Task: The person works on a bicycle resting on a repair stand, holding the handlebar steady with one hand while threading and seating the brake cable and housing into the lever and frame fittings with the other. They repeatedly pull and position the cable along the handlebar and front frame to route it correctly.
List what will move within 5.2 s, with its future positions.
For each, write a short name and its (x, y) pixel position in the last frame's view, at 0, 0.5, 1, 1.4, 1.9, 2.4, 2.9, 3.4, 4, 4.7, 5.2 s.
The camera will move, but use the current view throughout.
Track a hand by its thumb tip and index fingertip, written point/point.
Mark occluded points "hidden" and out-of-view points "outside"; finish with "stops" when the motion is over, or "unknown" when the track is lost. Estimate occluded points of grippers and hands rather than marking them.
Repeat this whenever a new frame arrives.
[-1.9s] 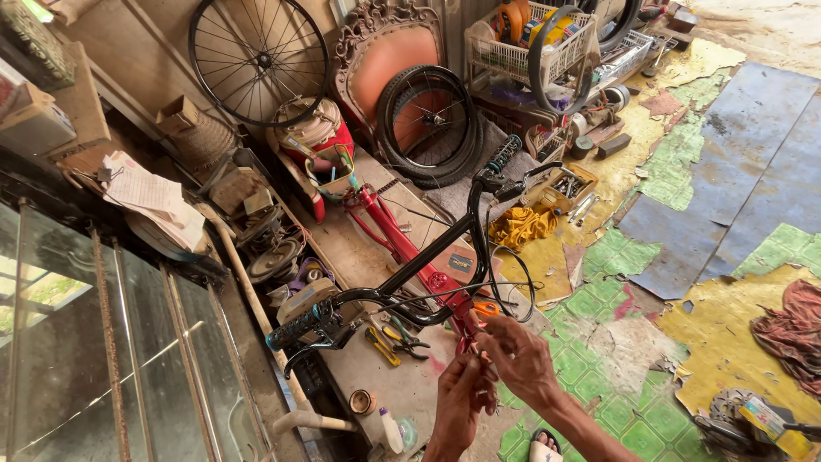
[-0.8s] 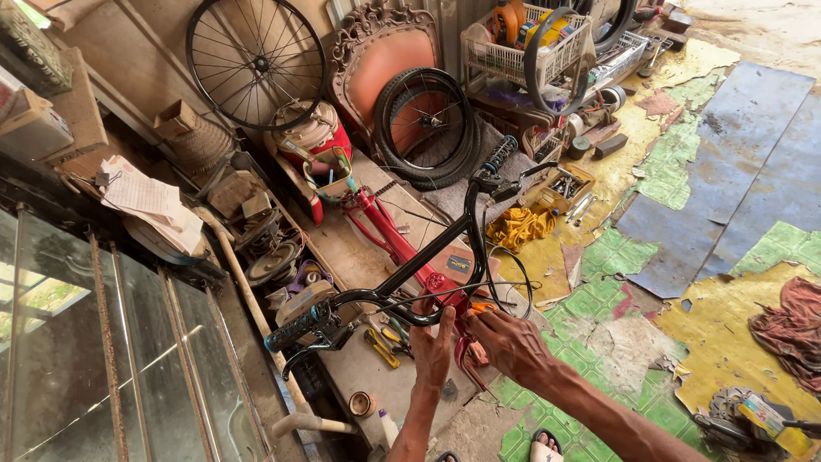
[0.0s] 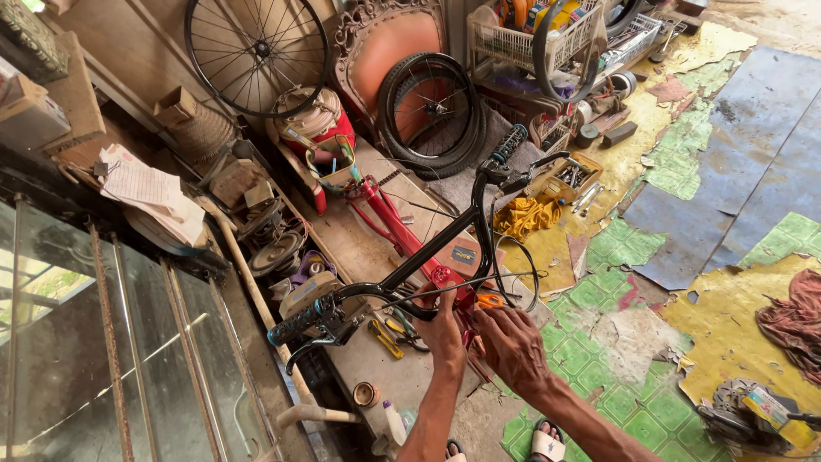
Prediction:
left hand: (447, 279)/(441, 277) (448, 282)/(443, 287) (431, 285)/(432, 274) (427, 285)/(435, 280) (405, 292)/(417, 293) (453, 323)/(448, 308) (458, 309)/(458, 290) (455, 306)/(459, 287) (450, 304)/(457, 288) (452, 297)/(467, 282) (457, 302)/(465, 283)
right hand: (478, 327)/(474, 304) (463, 315)/(456, 320) (470, 315)/(459, 309) (472, 307)/(459, 317) (480, 328)/(470, 333) (490, 313)/(490, 305) (492, 313)/(487, 299) (478, 308)/(484, 319) (480, 296)/(467, 300) (481, 298)/(480, 293) (487, 302)/(485, 289)

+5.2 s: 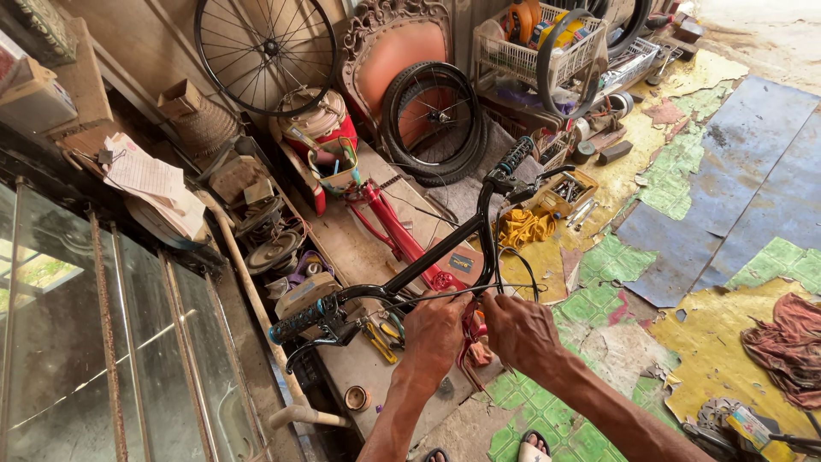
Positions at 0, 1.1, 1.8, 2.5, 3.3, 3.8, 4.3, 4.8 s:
left hand: (459, 313)/(468, 294) (456, 311)/(467, 293) (455, 306)/(468, 292) (457, 321)/(450, 302) (458, 314)/(458, 298) (449, 313)/(450, 294) (442, 308)/(449, 300) (464, 326)/(444, 299)
right hand: (490, 314)/(488, 301) (474, 303)/(474, 321) (478, 294)/(464, 306) (477, 322)/(486, 326) (479, 324)/(480, 316) (470, 314)/(478, 321) (467, 303)/(452, 318) (472, 302)/(461, 309)

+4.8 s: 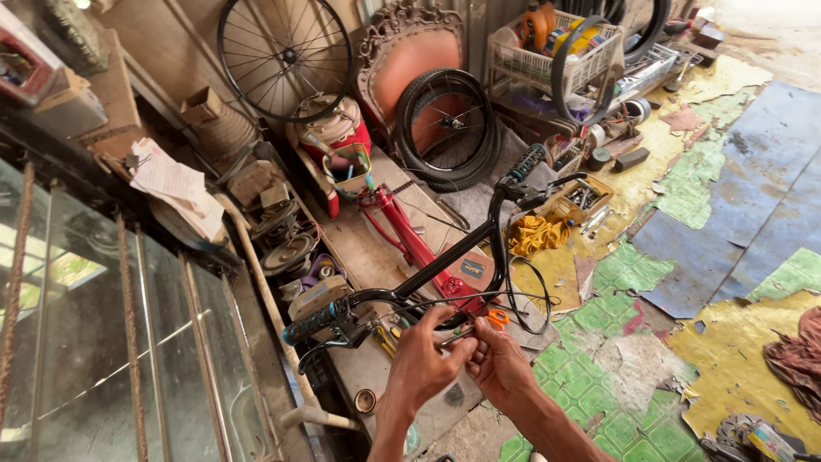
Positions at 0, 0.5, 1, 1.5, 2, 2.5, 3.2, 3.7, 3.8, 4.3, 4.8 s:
small metal wrench: (460, 335) (462, 328) (488, 349) hidden hidden hidden (466, 344) hidden hidden hidden hidden
left hand: (472, 340)/(452, 311) (454, 338)/(454, 332) (486, 360)/(482, 349) (482, 340)/(467, 340) (472, 328)/(467, 307) (469, 329)/(468, 311) (452, 323)/(454, 318) (472, 325)/(466, 305) stops
right hand: (481, 315)/(470, 321) (480, 315)/(469, 328) (504, 341)/(495, 342) (489, 331)/(496, 334) (488, 332)/(495, 328) (484, 328)/(488, 327) (477, 316)/(465, 333) (496, 326)/(503, 339) (489, 324)/(500, 334) (487, 332)/(494, 327) (480, 323)/(480, 336)

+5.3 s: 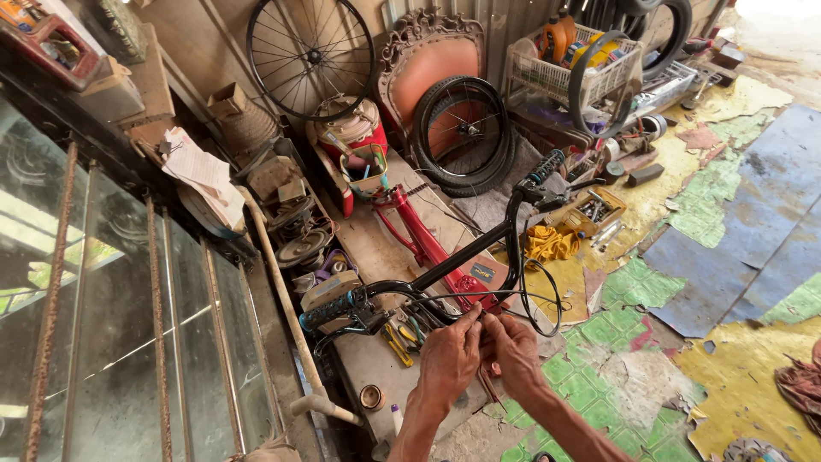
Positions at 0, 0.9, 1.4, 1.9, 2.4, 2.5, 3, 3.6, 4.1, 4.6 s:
right hand: (483, 304)/(473, 321) (507, 319)/(515, 322) (505, 318)/(506, 314) (498, 303)/(507, 312) (495, 301)/(490, 321) (501, 305)/(494, 323) (494, 333)/(490, 307) (497, 338)/(494, 316) (491, 334)/(489, 307) (493, 330)/(490, 309)

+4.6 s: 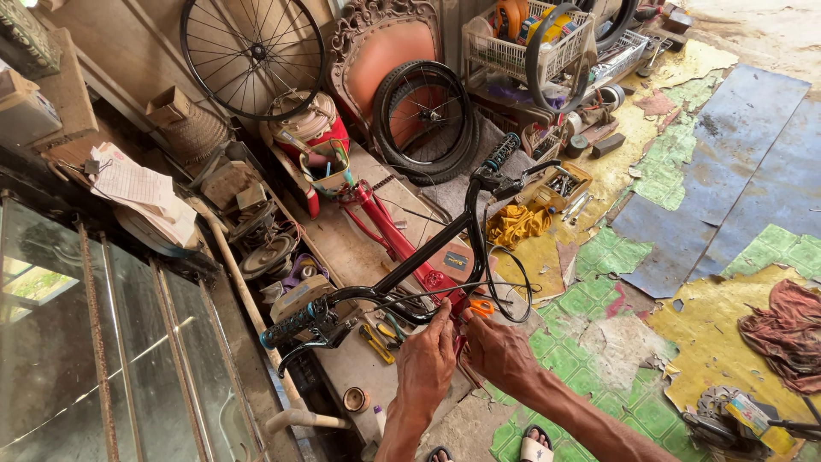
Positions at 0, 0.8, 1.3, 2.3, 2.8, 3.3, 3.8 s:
right hand: (464, 326)/(459, 305) (461, 318)/(457, 319) (474, 321)/(486, 330) (476, 312)/(484, 323) (475, 309)/(477, 329) (476, 314)/(484, 330) (474, 359)/(480, 371)

